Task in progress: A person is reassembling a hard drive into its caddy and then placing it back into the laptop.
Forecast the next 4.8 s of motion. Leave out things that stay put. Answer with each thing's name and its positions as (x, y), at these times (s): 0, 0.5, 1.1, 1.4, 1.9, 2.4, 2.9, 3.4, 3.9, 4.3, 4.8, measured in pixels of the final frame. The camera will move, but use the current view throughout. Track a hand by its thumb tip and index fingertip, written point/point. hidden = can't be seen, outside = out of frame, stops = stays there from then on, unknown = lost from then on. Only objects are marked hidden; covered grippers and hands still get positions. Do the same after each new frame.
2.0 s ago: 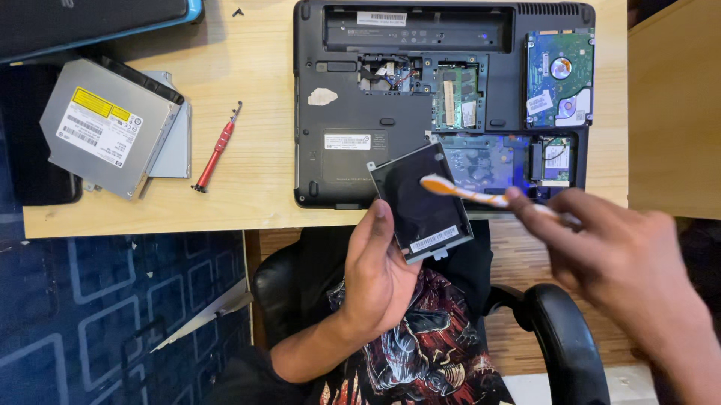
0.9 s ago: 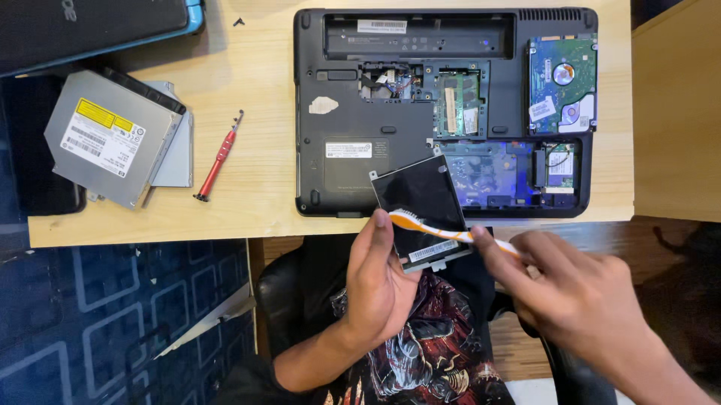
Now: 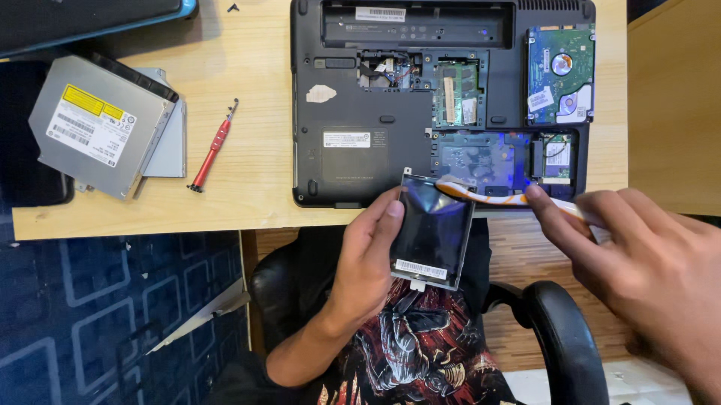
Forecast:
orange and white toothbrush: (523, 200) (584, 219) (447, 247) (423, 253) (407, 264) (402, 259) (431, 277) (457, 240) (449, 246) (436, 257) (458, 223)
black and metal hard drive caddy: (431, 231) (433, 238) (431, 215) (426, 216) (398, 202) (399, 204) (370, 193) (371, 194) (390, 192) (385, 190) (390, 195)
left hand: (399, 205)/(430, 193) (403, 206)/(429, 192) (381, 219)/(403, 171) (376, 226)/(385, 169) (350, 213)/(354, 159) (353, 218)/(356, 163) (340, 213)/(335, 157) (331, 218)/(321, 161) (343, 207)/(387, 156) (342, 207)/(382, 166) (351, 213)/(389, 173)
right hand: (615, 227)/(533, 191) (627, 279)/(604, 213) (466, 284)/(471, 257) (441, 284)/(442, 278) (433, 297)/(420, 290) (438, 301)/(417, 277) (469, 316)/(443, 286) (487, 279)/(462, 257) (492, 275)/(463, 253) (483, 280)/(453, 259) (490, 256)/(465, 240)

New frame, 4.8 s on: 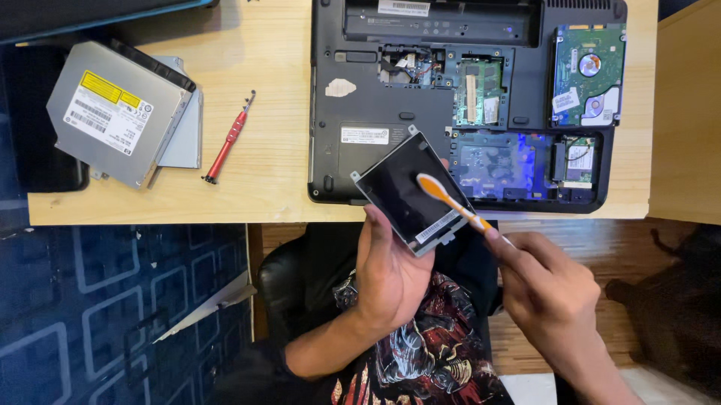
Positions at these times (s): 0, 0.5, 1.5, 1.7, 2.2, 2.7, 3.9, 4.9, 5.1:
orange and white toothbrush: (478, 223) (452, 233) (486, 208) (489, 218) (482, 266) (497, 262) (529, 229) (518, 234) (526, 230)
black and metal hard drive caddy: (412, 191) (430, 193) (428, 204) (422, 208) (404, 202) (410, 211) (464, 220) (469, 225) (478, 220)
left hand: (372, 209)/(411, 169) (394, 213)/(416, 195) (394, 224)/(420, 216) (386, 222)/(409, 212) (366, 228)/(384, 199) (376, 242)/(394, 218) (426, 207)/(429, 209) (430, 215)/(436, 196) (448, 242)/(446, 192)
right hand: (509, 258)/(485, 241) (496, 261)/(467, 238) (520, 255)/(498, 222) (530, 263)/(500, 233) (501, 289)/(495, 286) (525, 291)/(505, 273) (494, 255)/(506, 274) (479, 259)/(500, 258) (483, 255)/(505, 253)

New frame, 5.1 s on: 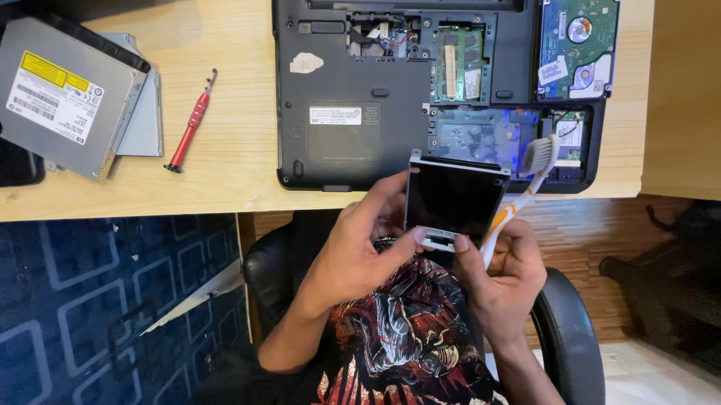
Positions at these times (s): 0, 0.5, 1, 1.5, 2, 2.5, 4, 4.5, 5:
orange and white toothbrush: (506, 213) (502, 211) (493, 211) (491, 204) (483, 199) (535, 234) (456, 209) (519, 223) (498, 203)
black and metal hard drive caddy: (454, 204) (451, 202) (444, 201) (445, 200) (446, 223) (457, 232) (400, 244) (412, 244) (390, 228)
left hand: (422, 228)/(419, 175) (413, 230)/(411, 184) (408, 231)/(408, 186) (406, 230)/(410, 187) (398, 214)/(409, 194) (405, 224)/(410, 209) (349, 193)/(422, 172) (371, 191)/(435, 175) (348, 181)/(415, 162)
right hand: (462, 240)/(484, 237) (468, 239)/(479, 237) (459, 238)/(470, 241) (453, 231)/(469, 234) (450, 228)/(459, 214) (481, 242)/(498, 232) (484, 216)/(465, 205) (548, 249)/(528, 214) (514, 221)/(502, 204)

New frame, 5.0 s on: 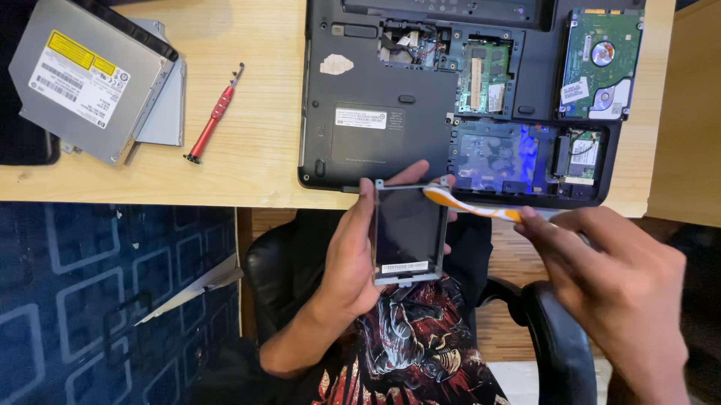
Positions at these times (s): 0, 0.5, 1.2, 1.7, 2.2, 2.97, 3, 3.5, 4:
orange and white toothbrush: (513, 215) (563, 220) outside outside outside stops
black and metal hard drive caddy: (409, 233) (402, 230) (316, 135) (318, 136) (326, 133) (327, 136) (323, 137) (308, 166) (347, 211)
2.5-inch hard drive: (600, 65) (600, 65) (600, 65) (600, 65) (600, 65) (593, 61) (595, 60) (699, 55) (557, 142)
left hand: (372, 184)/(435, 169) (355, 179)/(435, 174) (256, 173)/(248, 67) (271, 149)/(266, 78) (280, 146)/(271, 77) (280, 161)/(271, 84) (275, 163)/(270, 83) (237, 161)/(295, 92) (355, 290)/(343, 169)
right hand: (530, 233)/(520, 216) (570, 227)/(575, 221) outside/(686, 58) outside outside (567, 83)/outside (572, 80)/outside outside (642, 159)/(557, 54)

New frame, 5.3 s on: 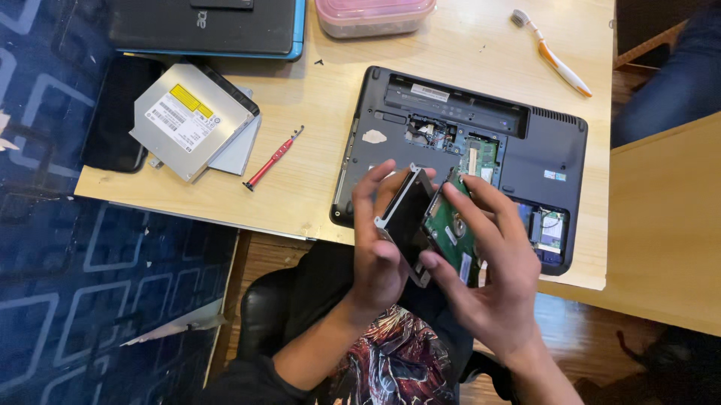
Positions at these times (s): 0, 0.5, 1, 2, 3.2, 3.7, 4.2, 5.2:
black and metal hard drive caddy: (406, 222) (395, 208) (385, 203) (411, 216) (408, 231) (404, 214) (404, 213) (412, 217)
2.5-inch hard drive: (453, 231) (426, 222) (409, 223) (420, 229) (425, 224) (452, 240) (427, 245) (425, 248)
left hand: (384, 258)/(391, 168) (367, 233)/(400, 168) (350, 223)/(391, 165) (363, 198)/(410, 162) (381, 220)/(398, 175) (385, 238)/(402, 183) (362, 232)/(393, 183) (369, 207)/(408, 161)
right hand: (430, 249)/(454, 191) (401, 250)/(421, 195) (387, 255)/(410, 197) (437, 275)/(448, 233) (449, 267)/(443, 246) (494, 258)/(486, 249) (455, 269)/(469, 238) (437, 289)/(458, 260)

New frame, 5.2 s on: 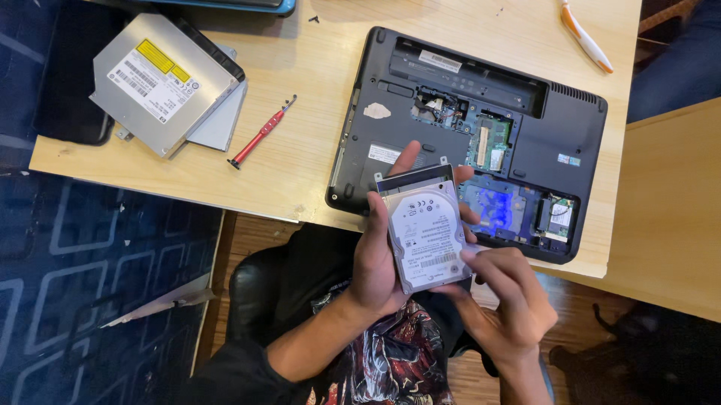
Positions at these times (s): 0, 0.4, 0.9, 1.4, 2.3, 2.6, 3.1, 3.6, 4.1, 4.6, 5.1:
black and metal hard drive caddy: (421, 208) (431, 215) (427, 220) (430, 227) (457, 235) (476, 262) (486, 293) (466, 261) (476, 235) (511, 244) (541, 246)
2.5-inch hard drive: (428, 236) (436, 244) (434, 243) (434, 233) (457, 242) (476, 269) (487, 300) (466, 266) (473, 243) (507, 250) (541, 252)
left hand: (374, 198)/(418, 143) (386, 202)/(435, 155) (382, 217)/(424, 165) (381, 212)/(427, 162) (421, 241)/(471, 204) (431, 284)/(501, 256) (460, 286)/(495, 278) (458, 277)/(460, 251) (454, 258)/(450, 241) (481, 261)/(484, 242) (511, 256)/(519, 226)
right hand: (442, 284)/(468, 254) (455, 288)/(467, 279) (458, 276)/(478, 253) (466, 266)/(472, 247) (440, 275)/(467, 235) (442, 280)/(470, 286) (483, 271)/(486, 267) (458, 278)/(467, 268) (472, 268)/(479, 261) (488, 266)/(500, 243) (515, 259)/(540, 238)

